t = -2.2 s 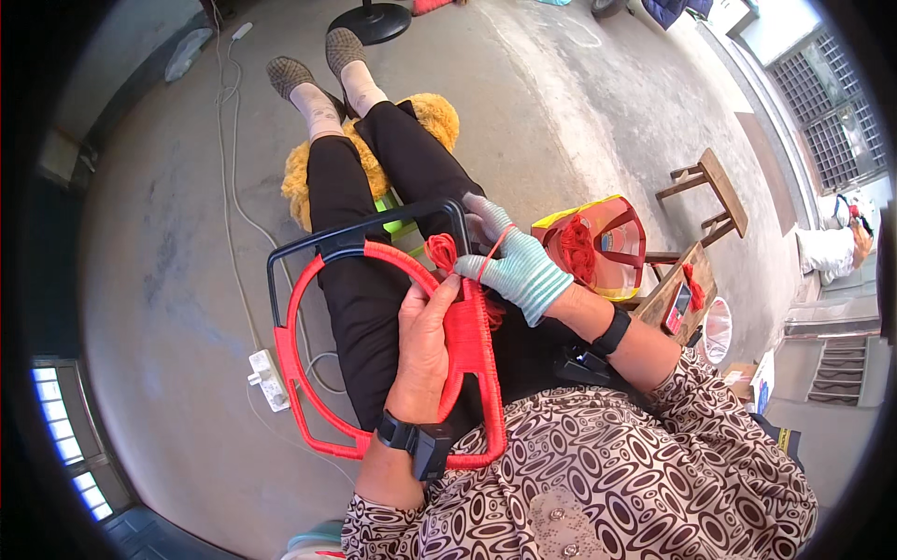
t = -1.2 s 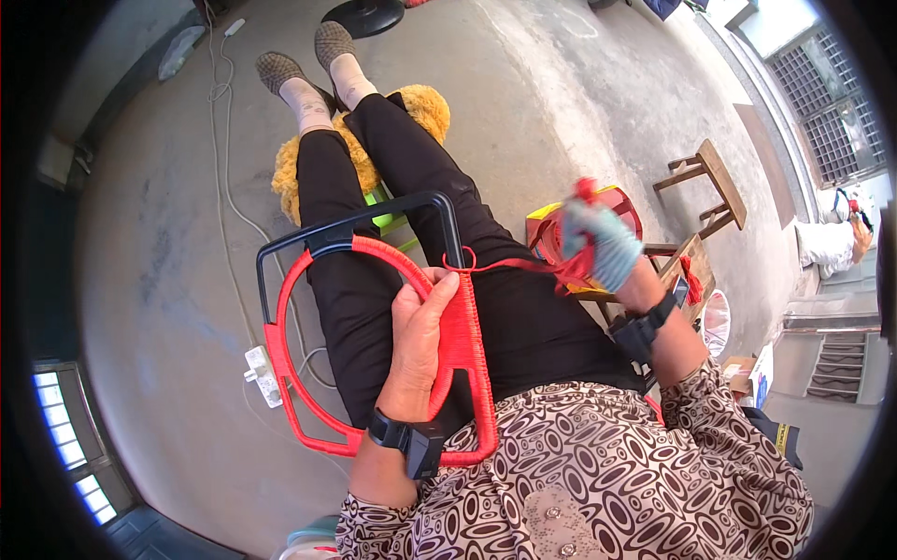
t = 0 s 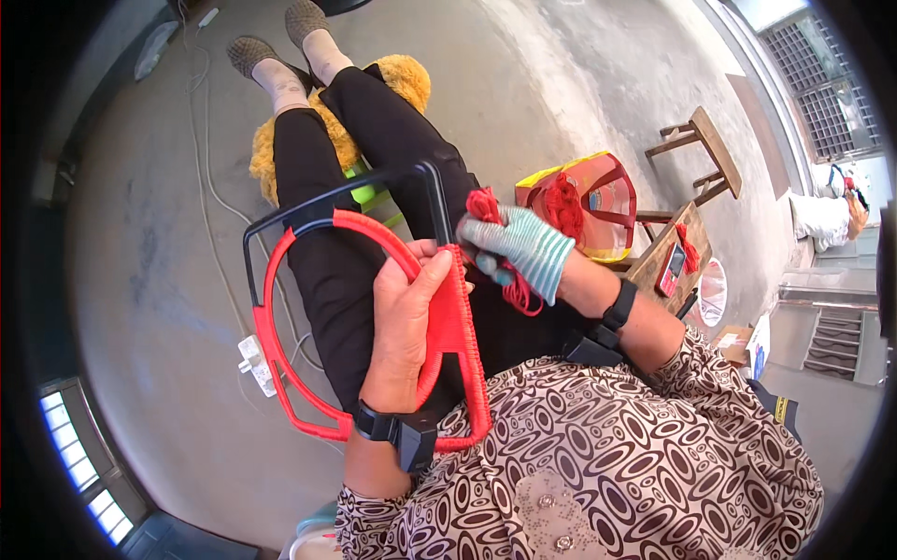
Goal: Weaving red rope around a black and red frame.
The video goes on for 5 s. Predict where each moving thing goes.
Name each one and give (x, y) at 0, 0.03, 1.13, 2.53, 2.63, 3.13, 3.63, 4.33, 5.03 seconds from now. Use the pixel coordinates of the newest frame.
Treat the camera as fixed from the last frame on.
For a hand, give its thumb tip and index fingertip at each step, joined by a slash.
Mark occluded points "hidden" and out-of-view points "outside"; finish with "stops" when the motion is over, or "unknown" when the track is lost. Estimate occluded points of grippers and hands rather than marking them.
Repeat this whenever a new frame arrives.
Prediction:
black and red frame: (367, 305) (369, 304) (368, 270) (385, 317) (386, 323) (367, 286) (369, 324) stops
red rope bundle: (499, 245) (502, 242) (430, 349) (505, 253) (454, 322) (408, 319) (495, 301) (284, 488) (342, 315)
left hand: (445, 254)/(445, 251) (451, 255)/(448, 250) (458, 365)/(436, 297) (412, 380)/(389, 334) (384, 372)/(378, 339) (346, 309)/(363, 297) (383, 398)/(388, 382) (314, 499)/(281, 483) (352, 326)/(343, 313)
right hand: (460, 229)/(466, 242) (463, 227)/(467, 239) (428, 367)/(414, 331) (480, 285)/(473, 274) (456, 361)/(449, 314) (404, 366)/(427, 316) (491, 349)/(467, 321) (554, 465)/(486, 456) (394, 311)/(366, 282)

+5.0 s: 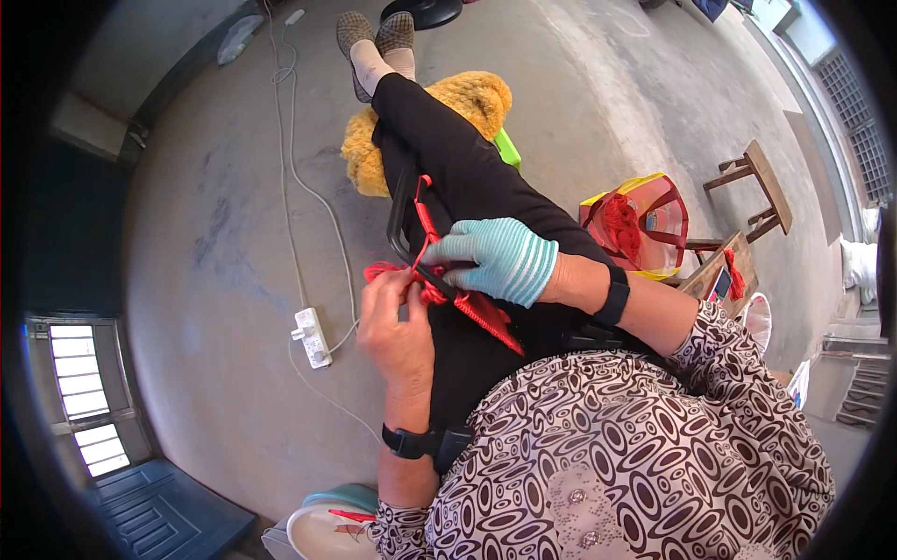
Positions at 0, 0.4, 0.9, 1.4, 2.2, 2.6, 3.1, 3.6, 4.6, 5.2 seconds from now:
black and red frame: (432, 249) (432, 249) (432, 249) (430, 262) (438, 272) (422, 264) (434, 268) stops
red rope bundle: (406, 279) (467, 251) (579, 324) (458, 311) (602, 186) (442, 283) (333, 518) (411, 316) (525, 242) (459, 305)
left hand: (414, 291)/(408, 276) (411, 294)/(405, 288) (385, 340)/(422, 346) (415, 361)/(421, 355) (384, 367)/(404, 367) (429, 286)/(433, 268) (324, 495)/(333, 490) (449, 315)/(430, 301) (406, 323)/(423, 313) (411, 398)/(428, 392)
right hand: (454, 281)/(433, 250) (477, 245)/(461, 233) (588, 316)/(548, 320) (453, 324)/(435, 281) (589, 118)/(565, 141) (449, 285)/(442, 257) (439, 384)/(405, 350) (560, 393)/(539, 394) (534, 217)/(501, 237) (458, 328)/(461, 291)

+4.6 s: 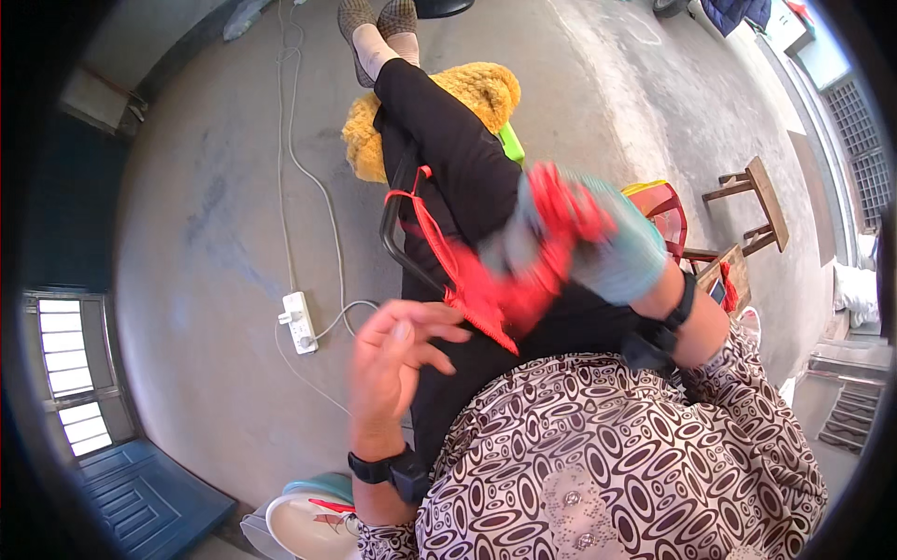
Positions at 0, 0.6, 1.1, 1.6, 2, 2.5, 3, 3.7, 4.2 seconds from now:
red rope bundle: (549, 238) (461, 298) (492, 207) (441, 270) (363, 289) (378, 362) (421, 298) (434, 266) (525, 219)
left hand: (411, 314)/(428, 304) (406, 391)/(423, 385) (368, 309)/(367, 271) (398, 283)/(404, 269) (334, 289)/(347, 273) (406, 363)/(380, 353) (428, 314)/(410, 305) (427, 288)/(428, 271) (415, 328)/(424, 324)
right hand: (562, 213)/(523, 230) (459, 322)/(464, 284) (476, 206)/(478, 201) (456, 240)/(447, 212) (462, 254)/(458, 197) (504, 387)/(499, 372) (519, 291)/(490, 270) (466, 273)/(460, 262) (552, 199)/(537, 181)

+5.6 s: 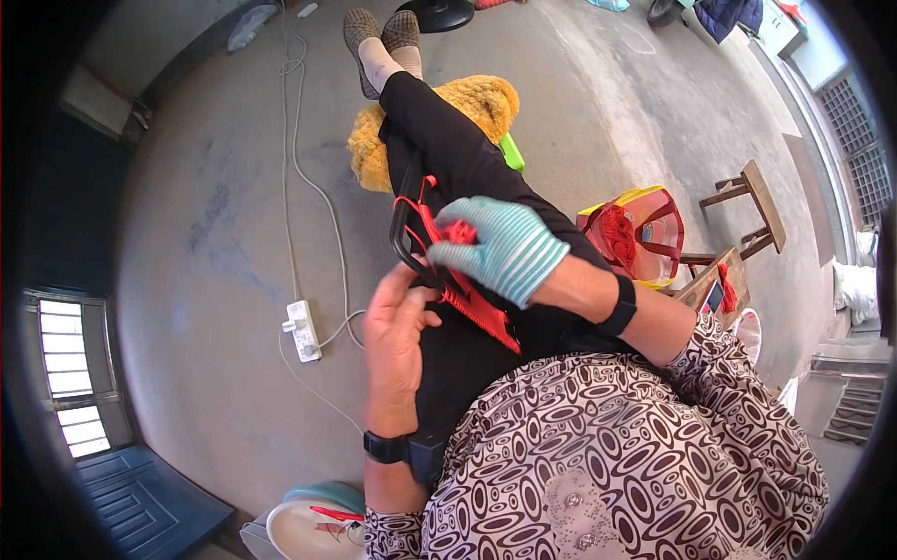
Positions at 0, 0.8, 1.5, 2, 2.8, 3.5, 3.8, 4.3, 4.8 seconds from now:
red rope bundle: (457, 235) (366, 371) (396, 307) (485, 255) (492, 315) (452, 236) (437, 250) (337, 373) (410, 309)
left hand: (415, 286)/(415, 263) (384, 367)/(368, 350) (408, 305)/(393, 295) (410, 310)/(400, 299) (432, 379)/(443, 388) (427, 283)/(425, 256) (426, 285)/(433, 267) (297, 373)/(309, 357) (455, 311)/(431, 299)
right hand: (439, 250)/(453, 223) (484, 374)/(482, 360) (477, 263)/(451, 246) (505, 274)/(509, 253) (449, 299)/(454, 298) (435, 250)/(446, 218) (451, 258)/(443, 230) (436, 291)/(403, 213) (525, 383)/(519, 373)

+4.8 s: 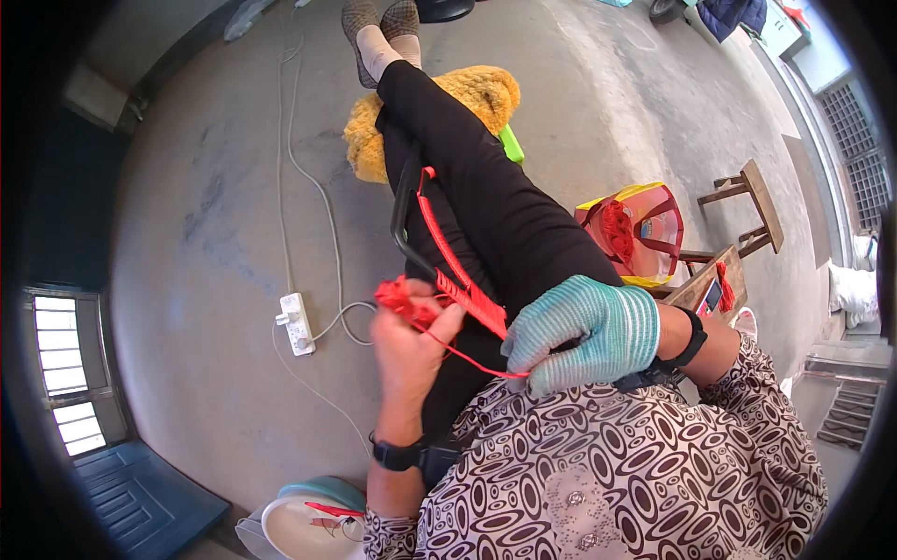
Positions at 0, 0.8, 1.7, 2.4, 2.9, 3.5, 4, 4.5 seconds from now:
red rope bundle: (406, 304) (460, 254) (457, 295) (410, 271) (321, 475) (422, 313) (392, 263) (603, 385)
left hand: (453, 306)/(428, 293) (393, 284)/(390, 270) (399, 416)/(414, 418) (414, 273)/(416, 253) (257, 463)/(292, 464) (448, 295)/(428, 289) (395, 284)/(394, 264) (358, 317)/(393, 327)
right hand: (529, 384)/(522, 374) (476, 276)/(480, 248) (447, 317)/(468, 293) (437, 246)/(437, 226) (432, 352)/(434, 329) (526, 354)/(530, 350) (446, 269)/(435, 251) (613, 346)/(571, 356)

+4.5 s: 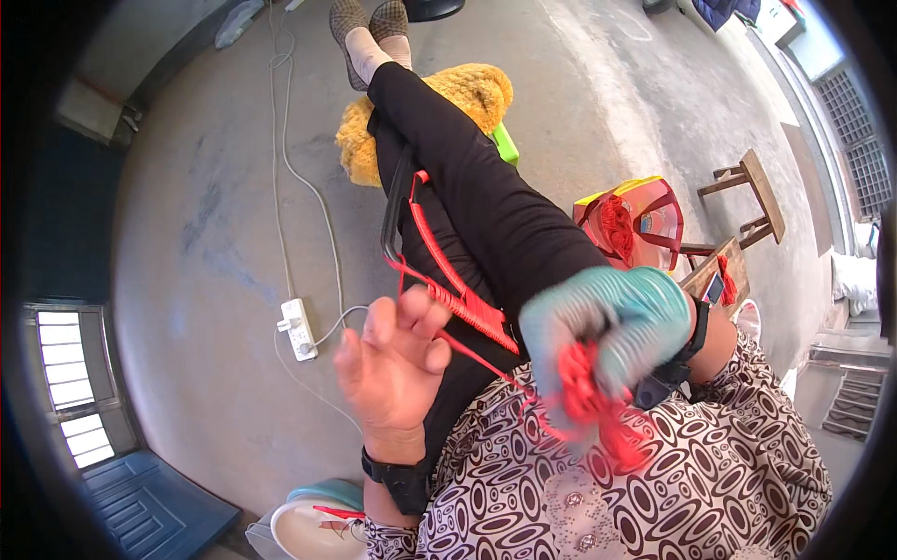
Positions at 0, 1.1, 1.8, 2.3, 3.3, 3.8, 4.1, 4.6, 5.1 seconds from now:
red rope bundle: (596, 399) (460, 319) (475, 309) (573, 168) (374, 402) (338, 488) (342, 439) (351, 369) (422, 314)
left hand: (352, 331)/(388, 338) (393, 310)/(396, 288) (408, 347)/(415, 337) (406, 372)/(427, 370) (382, 412)/(379, 399) (343, 463)/(314, 419) unknown
right hand: (604, 363)/(565, 367) (463, 347)/(478, 305) (469, 327)/(482, 299) (580, 105)/(562, 118) (438, 303)/(416, 216) (445, 318)/(396, 239) (410, 354)/(363, 313) (493, 317)/(473, 341) (508, 343)/(519, 393)

